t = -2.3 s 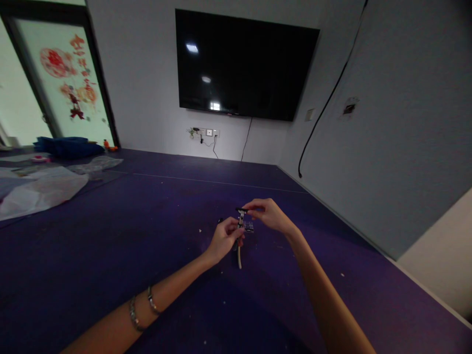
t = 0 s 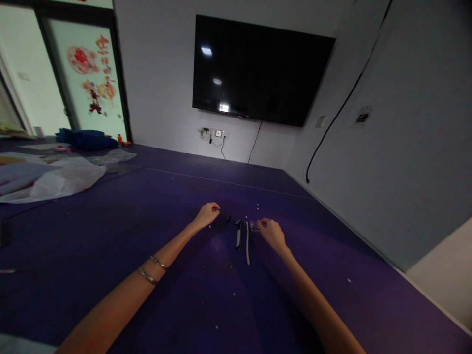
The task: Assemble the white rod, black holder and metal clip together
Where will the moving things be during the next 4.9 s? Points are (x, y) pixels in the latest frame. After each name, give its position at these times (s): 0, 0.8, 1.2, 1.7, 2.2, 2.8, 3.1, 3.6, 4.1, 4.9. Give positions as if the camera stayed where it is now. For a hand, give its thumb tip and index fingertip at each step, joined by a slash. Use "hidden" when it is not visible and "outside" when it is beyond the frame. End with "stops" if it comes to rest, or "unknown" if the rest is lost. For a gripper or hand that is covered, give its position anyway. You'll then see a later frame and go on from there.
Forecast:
small black razor cartridge: (228, 218) (228, 217) (227, 216) (245, 216) (251, 217) (249, 220) (249, 219) (249, 220) (249, 221) (261, 225)
left hand: (219, 212)/(222, 211) (229, 223)/(234, 215) (228, 222)/(233, 217) (244, 223)/(249, 212) (249, 225)/(255, 213) (251, 225)/(257, 215) (248, 221)/(254, 215) (247, 221)/(252, 218) (246, 222)/(251, 219) (254, 230)/(257, 221)
right hand: (259, 223)/(257, 226) (273, 231)/(271, 227) (273, 230)/(271, 227) (273, 231)/(271, 227) (266, 218)/(263, 217) (256, 222)/(254, 221) (259, 220)/(257, 220) (258, 222)/(257, 221) (257, 226)/(254, 223) (270, 226)/(265, 225)

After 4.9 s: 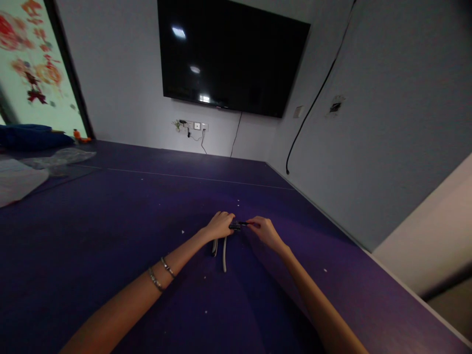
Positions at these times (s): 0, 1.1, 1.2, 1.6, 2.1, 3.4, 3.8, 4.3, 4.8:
black and silver razor handle: (215, 245) (215, 245) (215, 245) (215, 245) (215, 245) (215, 241) (215, 239) (213, 234) (223, 224)
left hand: (233, 230)/(236, 220) (234, 233)/(234, 222) (234, 233)/(234, 223) (234, 232)/(234, 224) (233, 232)/(234, 224) (218, 235)/(211, 238) (223, 243)/(216, 242) (215, 238)/(211, 242) (222, 233)/(218, 233)
right hand: (249, 224)/(244, 223) (243, 224)/(237, 225) (242, 225)/(236, 225) (241, 225)/(236, 225) (241, 224)/(236, 225) (249, 224)/(245, 222) (250, 225)/(245, 222) (244, 219)/(243, 213) (220, 226)/(223, 223)

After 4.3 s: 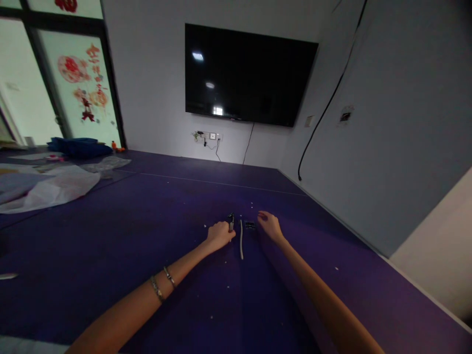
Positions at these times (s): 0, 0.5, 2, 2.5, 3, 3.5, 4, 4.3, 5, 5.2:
black and silver razor handle: (232, 228) (240, 219) (312, 235) (321, 244) stops
curved white rod: (241, 239) (241, 239) (246, 229) (269, 232) (328, 236) (326, 243) (326, 244) (330, 249) stops
clear razor blade tray: (249, 226) (249, 226) (249, 226) (249, 226) (254, 224) (250, 224) (249, 223) (249, 223) (272, 239) (302, 231)
left hand: (233, 232)/(229, 236) (240, 227)/(235, 228) (245, 232)/(241, 235) (269, 236)/(265, 234) (254, 228)/(254, 222) (246, 229)/(248, 219) (248, 227)/(249, 220) (248, 226)/(250, 219) (269, 246)/(273, 229) (260, 237)/(262, 223)
right hand: (258, 218)/(257, 213) (238, 220)/(240, 219) (308, 238)/(304, 237) (265, 225)/(265, 222) (324, 234)/(320, 233) (328, 243)/(325, 243) (327, 242)/(325, 243) (324, 232)/(320, 233) (276, 248)/(269, 235) (304, 241)/(296, 226)

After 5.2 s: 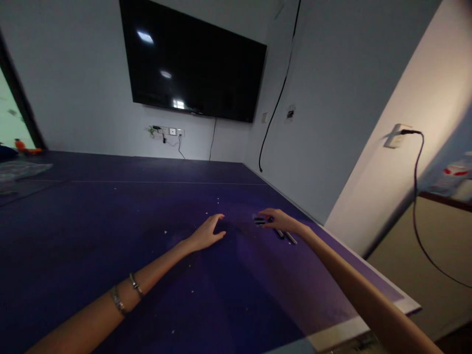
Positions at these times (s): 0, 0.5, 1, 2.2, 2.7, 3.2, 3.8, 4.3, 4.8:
clear razor blade tray: (261, 219) (291, 226) hidden (287, 225) stops
left hand: (225, 233)/(225, 218) (205, 230)/(207, 222) (201, 232)/(203, 224) (130, 236)/(132, 228) stops
right hand: (263, 227)/(257, 215) (297, 228)/(290, 224) unknown

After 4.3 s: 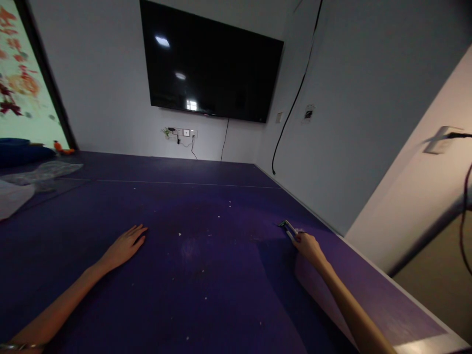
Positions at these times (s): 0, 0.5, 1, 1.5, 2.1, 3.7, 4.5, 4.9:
black and silver razor handle: (289, 234) (290, 234) (264, 223) (231, 227) (209, 235) (206, 231) stops
curved white rod: (294, 230) (294, 230) (294, 230) (294, 230) (294, 230) (297, 239) (219, 234) (218, 235)
left hand: (145, 238)/(147, 229) (145, 237)/(147, 229) (191, 225)/(195, 224) (235, 221)/(231, 234) (212, 230)/(208, 235) (209, 236)/(204, 241) (209, 236)/(205, 239) (206, 227)/(203, 235)
right hand: (295, 240)/(294, 243) (297, 244)/(293, 244) (269, 230)/(266, 233) (241, 238)/(234, 237) (252, 237)/(251, 235) (299, 246)/(303, 254) (219, 243)/(222, 246) (226, 235)/(233, 245)

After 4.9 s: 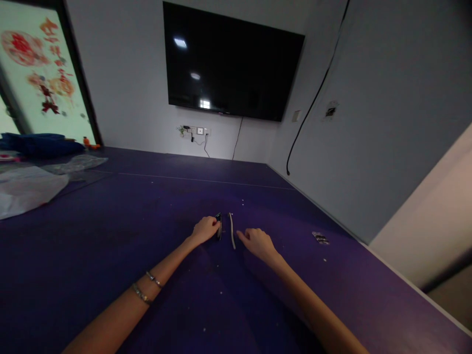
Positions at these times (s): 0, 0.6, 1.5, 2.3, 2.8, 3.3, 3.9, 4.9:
clear razor blade tray: (320, 238) (320, 235) (321, 236) (247, 224) (243, 224) stops
left hand: (219, 222)/(216, 230) (215, 218)/(210, 226) (215, 219)/(211, 227) (215, 220)/(211, 229) (215, 221)/(211, 230) (201, 213)/(201, 215) (196, 218)/(193, 213) (224, 221)/(218, 219)
right hand: (240, 232)/(247, 241) (318, 237)/(318, 231) (320, 240)/(317, 231) (244, 230)/(245, 217) (239, 230)/(240, 217) (257, 224)/(255, 219) (259, 227)/(256, 222) (260, 227)/(257, 222)

